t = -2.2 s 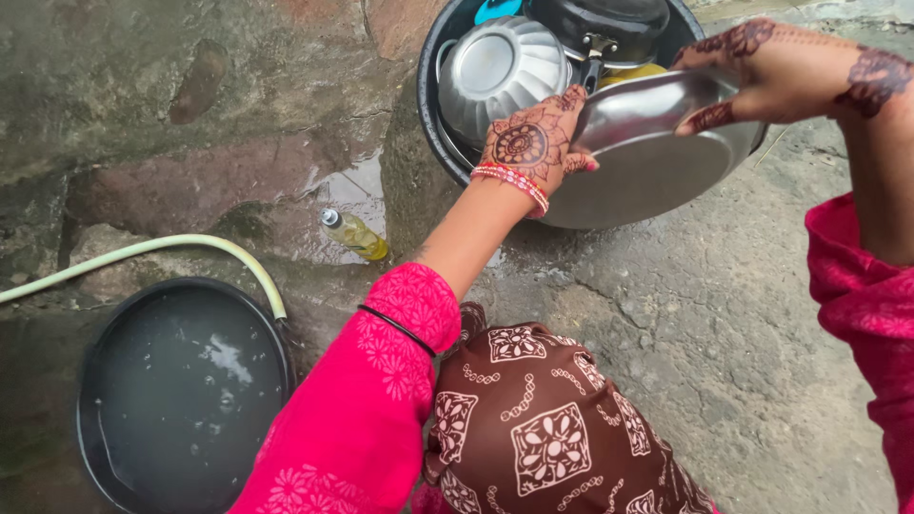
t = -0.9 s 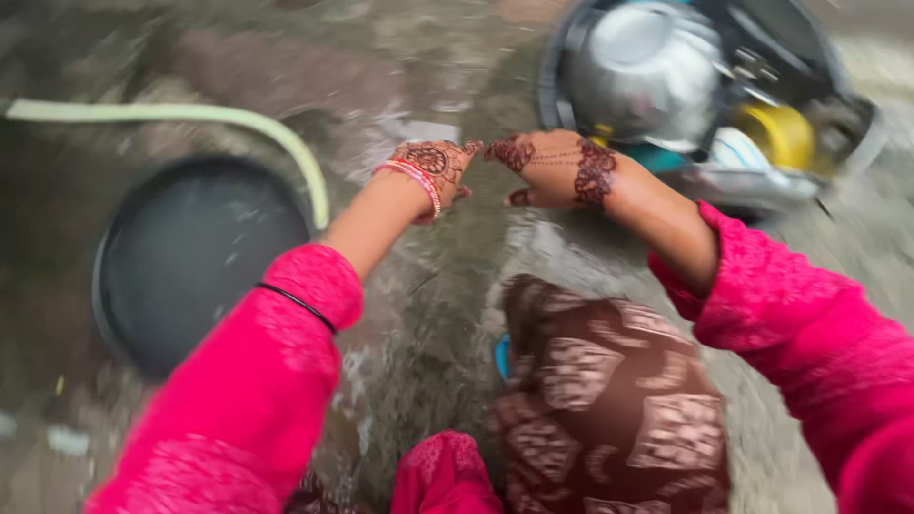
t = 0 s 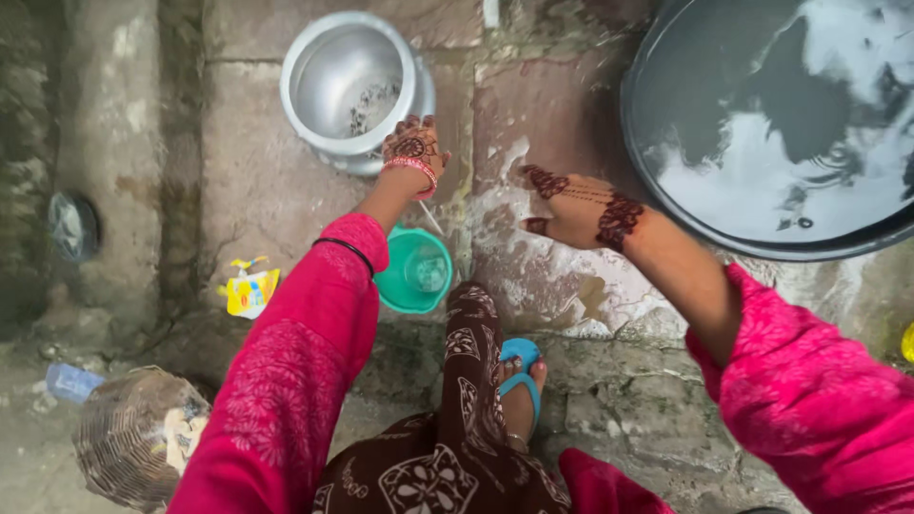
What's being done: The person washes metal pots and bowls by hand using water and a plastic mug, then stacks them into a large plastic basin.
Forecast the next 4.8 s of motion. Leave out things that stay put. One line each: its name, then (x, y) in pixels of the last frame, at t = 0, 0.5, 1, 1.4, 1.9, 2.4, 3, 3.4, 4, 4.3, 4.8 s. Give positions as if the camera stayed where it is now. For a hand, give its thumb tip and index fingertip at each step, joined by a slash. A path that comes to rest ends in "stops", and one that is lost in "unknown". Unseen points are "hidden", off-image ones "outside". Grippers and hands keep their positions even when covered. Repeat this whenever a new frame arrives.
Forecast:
aluminium pressure cooker pot: (357, 91) (357, 100) (395, 86) (528, 80) stops
green plastic mug: (414, 270) (414, 270) (414, 270) (414, 270) (414, 270) (422, 278) (709, 211) (722, 226) (727, 156) outside outside
left hand: (445, 155)/(426, 121) (409, 169)/(412, 181) (435, 164)/(435, 177) (532, 173)/(527, 186) (469, 209)/(448, 190) (380, 248)/(374, 236) (671, 169)/(630, 163) (651, 197)/(622, 195) (649, 139)/(621, 139) (664, 15)/outside (712, 18)/(730, 1)
right hand: (528, 223)/(529, 169) (502, 235)/(502, 198) (512, 236)/(516, 205) (545, 231)/(549, 201) (518, 242)/(518, 211) (523, 255)/(518, 229) (767, 190)/(815, 193) (760, 188)/(820, 181) (758, 108)/(731, 111) (767, 92)/(748, 85) (735, 148)/(744, 151)

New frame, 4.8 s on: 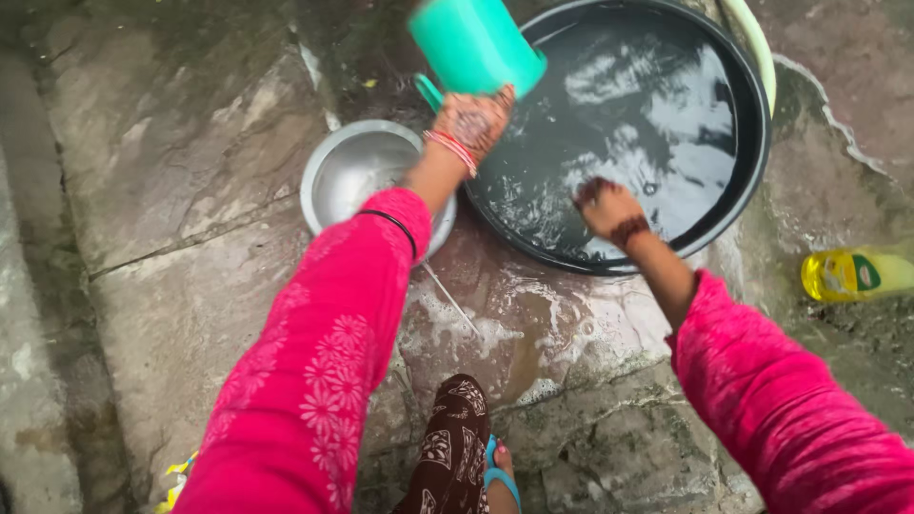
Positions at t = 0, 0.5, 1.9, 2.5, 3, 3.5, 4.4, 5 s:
aluminium pressure cooker pot: (371, 186) (371, 186) (371, 186) (371, 186) (387, 184) (391, 236) (394, 198) (374, 221)
green plastic mug: (477, 46) (572, 152) (265, 329) (218, 356) (174, 382) (132, 473) outside outside
left hand: (493, 109)/(501, 92) (541, 208)/(542, 177) (284, 225)/(264, 212) (272, 179)/(249, 160) (265, 275)/(245, 265) (219, 340)/(202, 335) (218, 361)/(210, 360) (219, 368)/(216, 370)
right hand: (571, 193)/(582, 190) (603, 250)/(606, 241) (409, 226)/(401, 231) (352, 169)/(351, 157) (424, 226)/(424, 244) (418, 278)/(420, 288) (413, 249)/(428, 246) (439, 261)/(449, 249)

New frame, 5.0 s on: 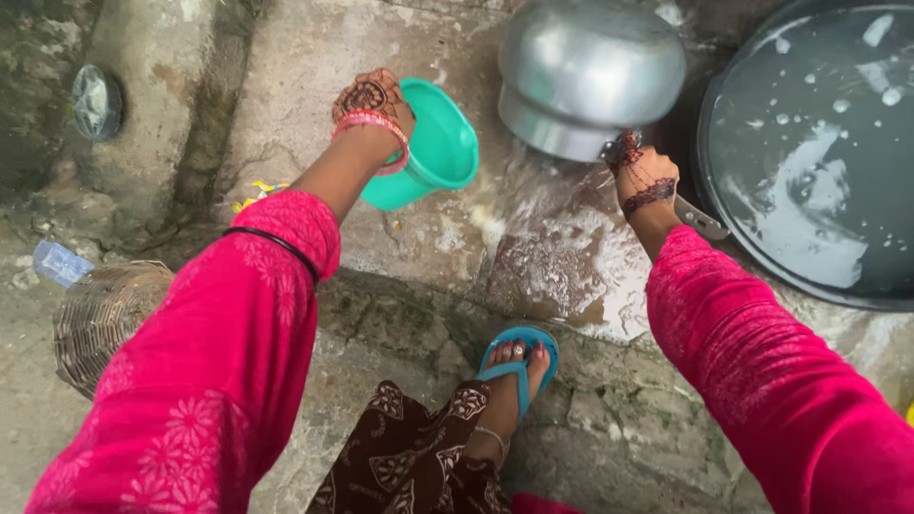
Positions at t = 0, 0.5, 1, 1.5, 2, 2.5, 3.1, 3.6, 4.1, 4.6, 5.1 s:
aluminium pressure cooker pot: (591, 74) (585, 124) stops
green plastic mug: (423, 144) (474, 124) (756, 79) (855, 90) (835, 146) (876, 126) (543, 42) (457, 83) outside outside (909, 80)
left hand: (398, 103)/(390, 104) (452, 83)/(436, 83) (723, 109)/(717, 55) (816, 135)/(852, 87) (813, 168)/(834, 132) (838, 99)/(831, 94) outside (459, 52)/(450, 25) (579, 52)/outside (703, 71)/outside (850, 135)/outside
right hand: (616, 155)/(632, 151) (611, 230)/(624, 203) (736, 205)/(754, 200) (769, 249)/(854, 231) (788, 246)/(868, 226) (793, 223)/(809, 224) (593, 82)/(586, 91) (615, 79)/(617, 92) (585, 104)/(578, 113) (751, 183)/(768, 190) (761, 262)/(806, 242)

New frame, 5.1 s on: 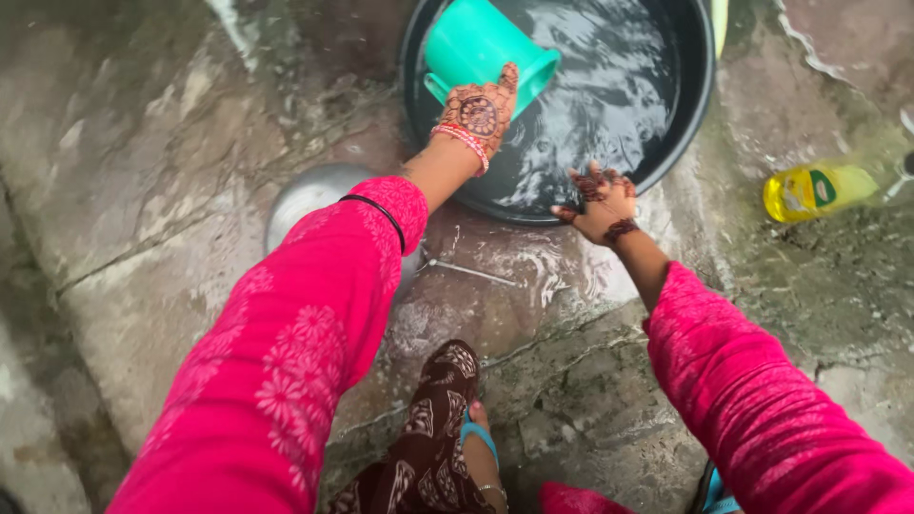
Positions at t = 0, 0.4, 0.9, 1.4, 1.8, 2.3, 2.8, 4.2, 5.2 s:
aluminium pressure cooker pot: (331, 226) (331, 226) (331, 226) (331, 226) (331, 226) (365, 227) (332, 242) (317, 229) (292, 214)
green plastic mug: (487, 56) (489, 55) (556, 84) (303, 205) (251, 277) (235, 336) (249, 347) (121, 236) (183, 343)
left hand: (494, 113)/(505, 62) (495, 120)/(505, 71) (528, 94)/(504, 88) (280, 171)/(259, 168) (210, 279)/(201, 284) (212, 341)/(202, 345) (219, 353)/(202, 357) (196, 238)/(168, 201) (200, 328)/(156, 309)
right hand: (553, 214)/(571, 171) (555, 220)/(570, 176) (565, 214)/(575, 205) (396, 183)/(388, 190) (347, 207)/(343, 201) (456, 277)/(465, 258) (434, 259)/(429, 249) (365, 226)/(386, 236) (368, 221)/(355, 232)

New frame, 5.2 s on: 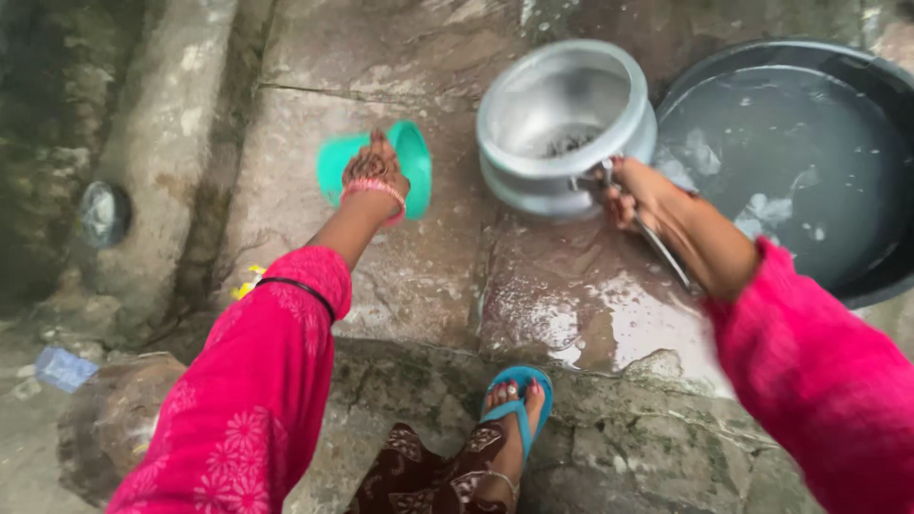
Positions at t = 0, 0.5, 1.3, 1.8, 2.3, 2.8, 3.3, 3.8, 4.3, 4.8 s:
aluminium pressure cooker pot: (566, 128) (597, 155) (637, 22) (661, 62) (843, 115) (864, 161) (878, 150) outside (861, 113) (799, 165)
green plastic mug: (376, 168) (437, 246) hidden hidden (385, 237) stops
left hand: (397, 167)/(381, 130) (425, 255)/(406, 229) (458, 69)/(523, 92) (524, 73)/(554, 80) (676, 100)/(690, 119) (701, 140)/(696, 165) (724, 117)/(720, 138) (708, 122)/(667, 82) (707, 74)/(702, 47) (689, 106)/(676, 86)
right hand: (595, 176)/(579, 177) (628, 213)/(616, 219) (728, 126)/(729, 106) (690, 195)/(717, 184) (811, 246)/(850, 232) (822, 277)/(859, 262) (832, 266)/(860, 251) (879, 238)/(862, 242) (896, 185)/(842, 217) (844, 232)/(812, 273)

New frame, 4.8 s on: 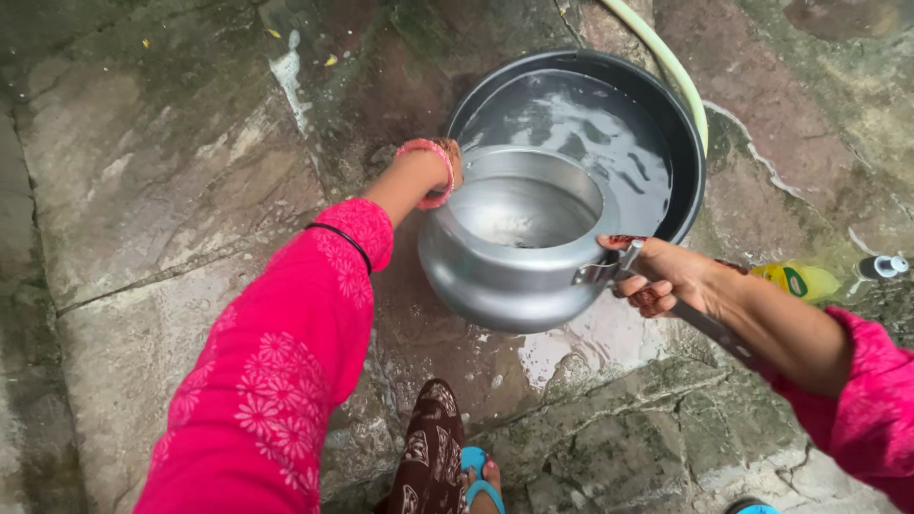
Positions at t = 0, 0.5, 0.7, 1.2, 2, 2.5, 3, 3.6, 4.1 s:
aluminium pressure cooker pot: (517, 237) (600, 104) (615, 58) (633, 111) outside outside outside outside outside
left hand: (456, 170)/(439, 155) (498, 134)/(522, 148) (507, 77)/(538, 84) (529, 88)/(555, 115) outside outside outside outside outside
right hand: (604, 241)/(605, 281) (702, 182)/(708, 148) (736, 155)/(743, 106) (693, 230)/(702, 224) outside outside outside outside outside

